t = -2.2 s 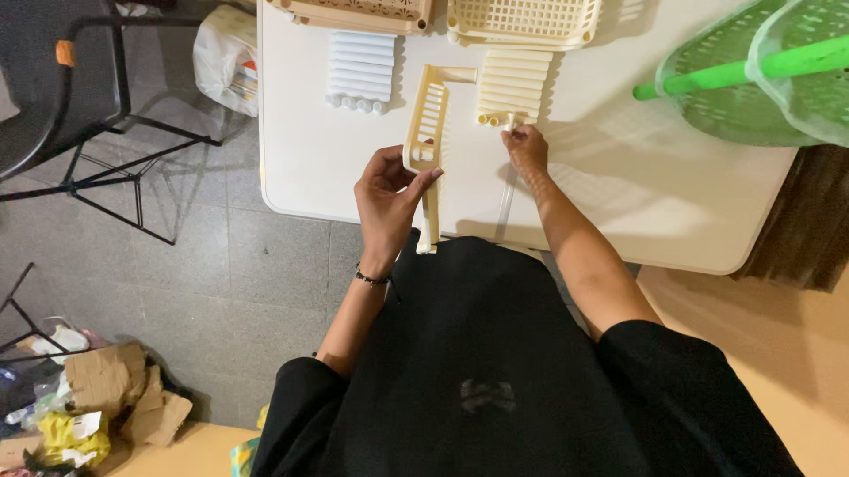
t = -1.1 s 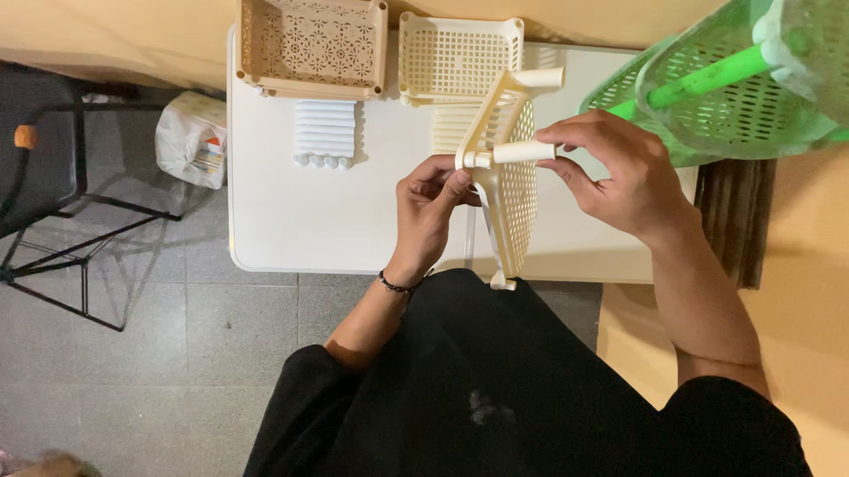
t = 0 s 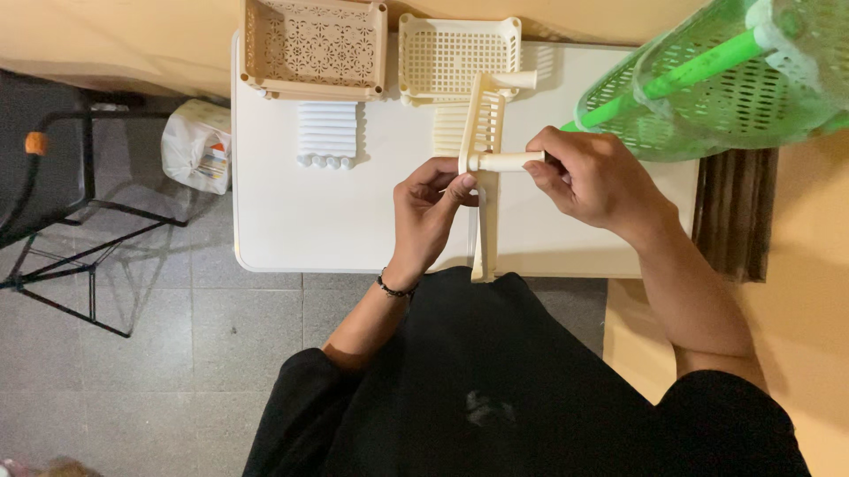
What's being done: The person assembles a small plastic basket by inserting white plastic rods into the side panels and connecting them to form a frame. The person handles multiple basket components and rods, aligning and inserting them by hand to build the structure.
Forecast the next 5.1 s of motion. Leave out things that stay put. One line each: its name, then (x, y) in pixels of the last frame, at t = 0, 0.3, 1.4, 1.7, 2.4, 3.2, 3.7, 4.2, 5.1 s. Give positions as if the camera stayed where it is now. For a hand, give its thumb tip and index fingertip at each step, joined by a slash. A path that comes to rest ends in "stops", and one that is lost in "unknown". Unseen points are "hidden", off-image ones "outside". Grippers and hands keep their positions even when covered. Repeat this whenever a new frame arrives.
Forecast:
cream perforated basket: (484, 172) (483, 173) (476, 168) (479, 198) (461, 136) (383, 179) (407, 176) (444, 176) (448, 173)
short cream rod: (511, 162) (509, 164) (505, 169) (475, 138) (425, 117) (379, 97) (410, 96) (459, 109) (468, 103)
short cream rod: hidden hidden hidden hidden hidden (459, 168) (522, 167) (520, 164) (482, 182)
left hand: (470, 176)/(477, 167) (472, 178)/(477, 167) (473, 176)/(475, 166) (439, 146)/(449, 142) (465, 223)/(421, 174) (382, 210)/(350, 203) (407, 199)/(384, 180) (453, 205)/(433, 179) (464, 210)/(442, 181)
right hand: (525, 166)/(538, 162) (526, 170)/(537, 173) (564, 168)/(524, 187) (529, 150)/(502, 145) (476, 153)/(455, 148) (446, 178)/(455, 158) (529, 159)/(530, 151) (520, 176)/(510, 153) (482, 195)/(488, 171)

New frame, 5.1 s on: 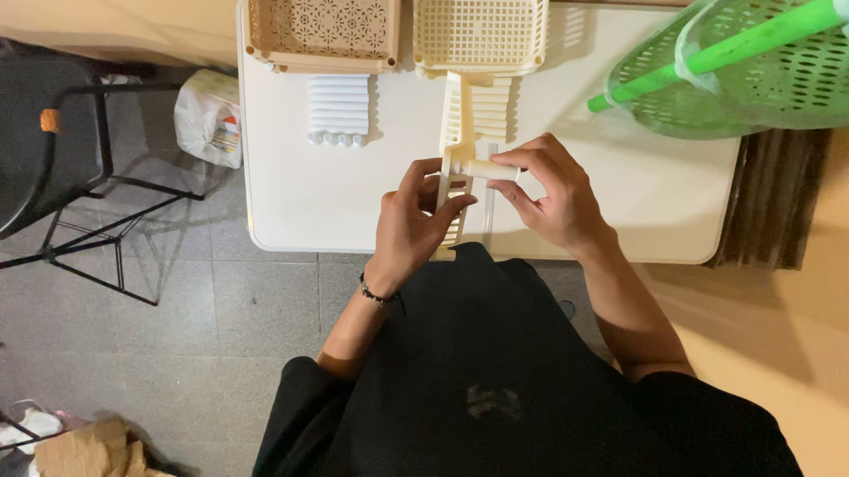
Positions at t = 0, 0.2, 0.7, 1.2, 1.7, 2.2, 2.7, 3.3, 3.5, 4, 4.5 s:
cream perforated basket: (455, 159) (458, 160) (455, 158) (463, 155) (445, 188) (435, 125) (391, 139) (369, 172) (384, 167) (443, 157) (473, 154)
short cream rod: (478, 80) (478, 81) (476, 79) (488, 81) (498, 106) (523, 110) (449, 150) (415, 189) (424, 189) (471, 193) hidden
short cream rod: (491, 170) (498, 170) (492, 170) (495, 176) (429, 149) (407, 29) (379, 44) (355, 93) (376, 86) (470, 77) (504, 84)
short cream rod: hidden hidden hidden hidden hidden hidden hidden (449, 146) (462, 142) (525, 158) (507, 170)
left hand: (471, 200)/(448, 167) (475, 203)/(451, 173) (474, 200)/(451, 169) (479, 206)/(459, 173) (427, 184)/(405, 149) (331, 169)/(360, 127) (374, 171)/(333, 155) (364, 194)/(329, 178) (383, 187)/(353, 167) (454, 185)/(427, 155) (481, 198)/(456, 161)
right hand: (492, 184)/(498, 158) (493, 181)/(501, 164) (502, 184)/(508, 173) (514, 175)/(514, 197) (518, 149)/(513, 164) (504, 145)/(480, 157) (454, 169)/(441, 175) (447, 139)/(459, 132) (467, 132)/(468, 134) (529, 165)/(511, 137) (508, 183)/(518, 163)

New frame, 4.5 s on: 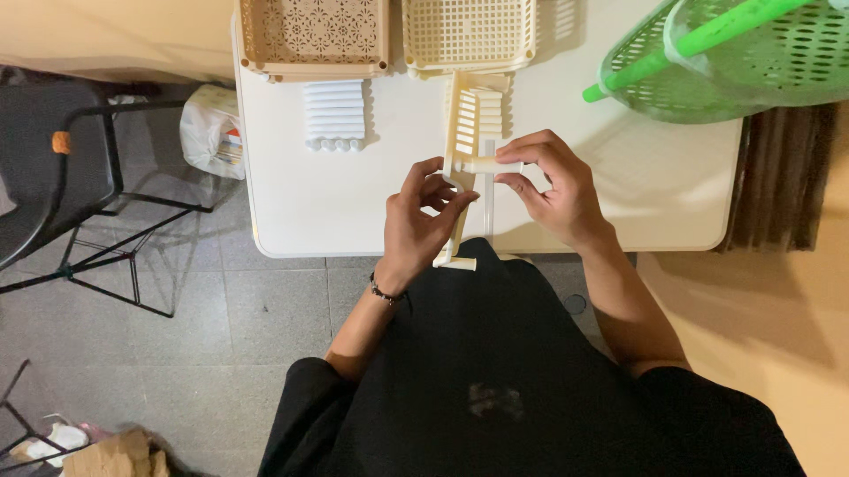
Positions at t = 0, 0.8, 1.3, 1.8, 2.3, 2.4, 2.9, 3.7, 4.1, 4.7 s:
cream perforated basket: (462, 152) (469, 151) (475, 152) (482, 150) (445, 159) (442, 165) (436, 182) (391, 204) (395, 192) (386, 158)
short cream rod: hidden hidden hidden hidden hidden hidden hidden (340, 182) (353, 184) (371, 176)
short cream rod: (487, 82) (494, 84) (500, 96) (515, 93) (525, 111) (522, 118) hidden hidden hidden (361, 82)
short cream rod: (495, 166) (502, 170) (497, 170) (495, 169) (519, 209) (523, 212) hidden hidden hidden hidden
long cream rod: (470, 134) (470, 134) (470, 134) (470, 134) (470, 134) (470, 134) (470, 134) (470, 134) (465, 142) (477, 166)
left hand: (472, 195)/(445, 160) (479, 197)/(455, 162) (480, 200)/(461, 158) (483, 202)/(470, 152) (493, 217)/(498, 196) (495, 227)/(475, 193) (364, 175)/(342, 148) (380, 204)/(328, 187) (395, 204)/(342, 187) (412, 181)/(366, 167)
right hand: (497, 179)/(504, 158) (507, 179)/(508, 159) (518, 163)/(502, 176) (520, 168)/(513, 197) (510, 175)/(504, 159) (510, 178)/(504, 160) (526, 199)/(506, 169) (479, 147)/(478, 136) (473, 154)/(477, 146) (494, 173)/(494, 175)

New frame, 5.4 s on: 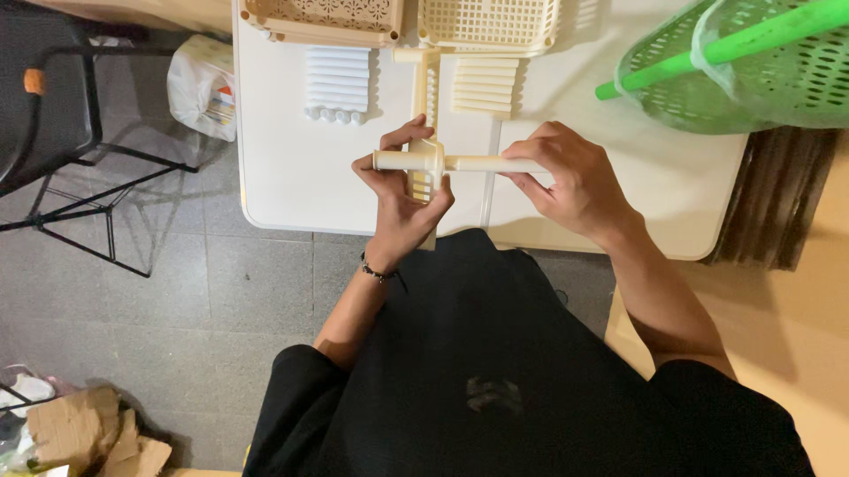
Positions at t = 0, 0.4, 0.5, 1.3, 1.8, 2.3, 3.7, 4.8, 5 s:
cream perforated basket: (426, 143) (432, 144) (439, 144) (461, 148) (462, 149) (464, 148) (484, 155) (471, 167) (459, 164)
short cream rod: (401, 160) (407, 159) (412, 158) (440, 153) (440, 152) (444, 155) (466, 157) (396, 113) (381, 108)
short cream rod: (409, 56) (415, 57) (425, 59) (459, 60) (466, 64) (463, 64) (492, 63) hidden hidden
long cream rod: (494, 164) (498, 162) (502, 165) (522, 176) (519, 180) (522, 183) (533, 200) (478, 103) (453, 90)
left hand: (448, 176)/(399, 153) (455, 176)/(407, 152) (458, 176)/(411, 151) (481, 180)/(440, 148) (480, 182)/(441, 146) (481, 186)/(445, 151) (497, 197)/(464, 152) (434, 138)/(403, 105) (393, 127)/(388, 112)
right hand: (506, 177)/(511, 154) (510, 179)/(514, 155) (514, 181)/(519, 160) (531, 194)/(534, 171) (532, 201)/(527, 167) (532, 199)/(536, 175) (536, 194)/(527, 215) (518, 151)/(509, 142) (511, 156)/(502, 149)

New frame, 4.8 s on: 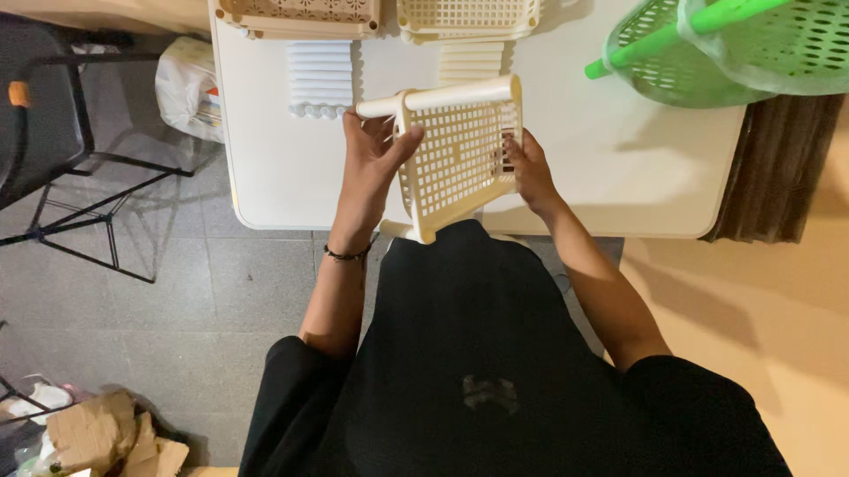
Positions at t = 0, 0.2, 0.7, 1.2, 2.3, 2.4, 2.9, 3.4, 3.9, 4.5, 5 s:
cream perforated basket: (458, 159) (446, 156) (407, 114) (368, 136) (417, 143) (422, 146) (431, 152) (435, 131) (446, 132) (453, 123) (451, 114)
short cream rod: (377, 107) (362, 104) (342, 32) (312, 48) (404, 48) (400, 54) (420, 60) (429, 42) (438, 49) (450, 33) (446, 25)
short cream rod: hidden hidden hidden hidden (403, 226) (414, 237) (408, 250) hidden hidden hidden hidden
long cream rod: (460, 93) (434, 81) (382, 16) (359, 32) (487, 51) (484, 47) (508, 64) (523, 60) (522, 73) (535, 66) (540, 53)
long cream rod: hidden hidden hidden (464, 103) (494, 163) (497, 166) (486, 156) (502, 172) (503, 176) (500, 169) (496, 164)
left hand: (414, 133)/(381, 100) (371, 124)/(368, 108) (383, 150)/(320, 122) (330, 147)/(280, 123) (393, 155)/(344, 129) (405, 158)/(357, 134) (433, 171)/(376, 144) (436, 178)/(380, 143) (448, 183)/(397, 145) (447, 178)/(394, 128) (443, 171)/(389, 125)
right hand: (506, 139)/(496, 131) (499, 145)/(490, 138) (461, 146)/(451, 139) (459, 114)/(464, 108) (503, 178)/(489, 165) (501, 181)/(495, 160) (500, 164)/(487, 146) (506, 184)/(501, 170) (508, 192)/(505, 185) (502, 189)/(500, 175) (500, 188)/(508, 165)

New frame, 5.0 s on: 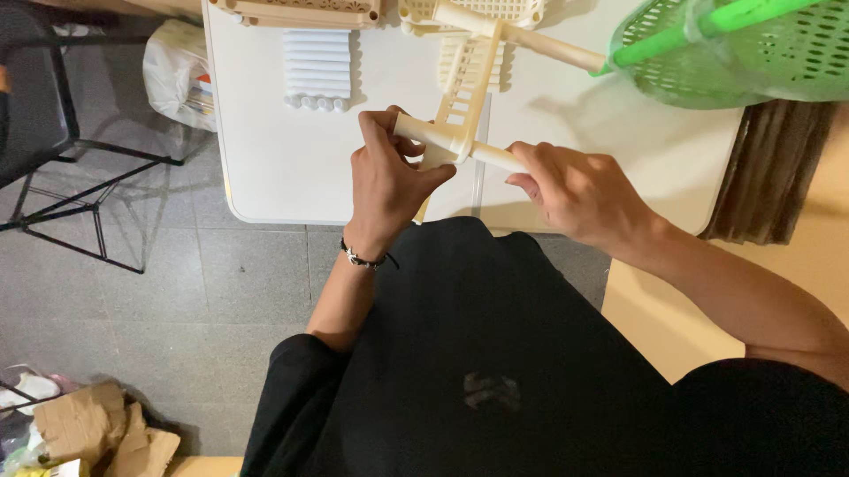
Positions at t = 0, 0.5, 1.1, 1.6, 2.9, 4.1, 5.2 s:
cream perforated basket: (462, 109) (459, 114) (457, 112) (466, 109) (447, 127) (394, 151) (411, 131)
short cream rod: hidden hidden hidden hidden (400, 222) (337, 145) (371, 137)
long cream rod: (554, 48) (544, 56) (539, 51) (553, 59) (549, 67) (452, 165) (463, 137)
long cream rod: (508, 160) (506, 161) (509, 157) (509, 165) (571, 57) (460, 89) (475, 57)
long cream rod: (472, 84) (472, 84) (472, 84) (472, 84) (472, 84) (472, 84) (544, 119)
left hand: (453, 167)/(399, 119) (452, 170)/(398, 119) (452, 167)/(399, 121) (454, 164)/(404, 118) (407, 152)/(369, 126) (382, 184)/(320, 140) (416, 177)/(369, 128)
right hand: (511, 185)/(520, 161) (507, 178)/(518, 163) (511, 176)/(521, 162) (514, 162)/(509, 179) (580, 69)/(587, 59) (501, 85)/(503, 84) (558, 129)/(561, 117)

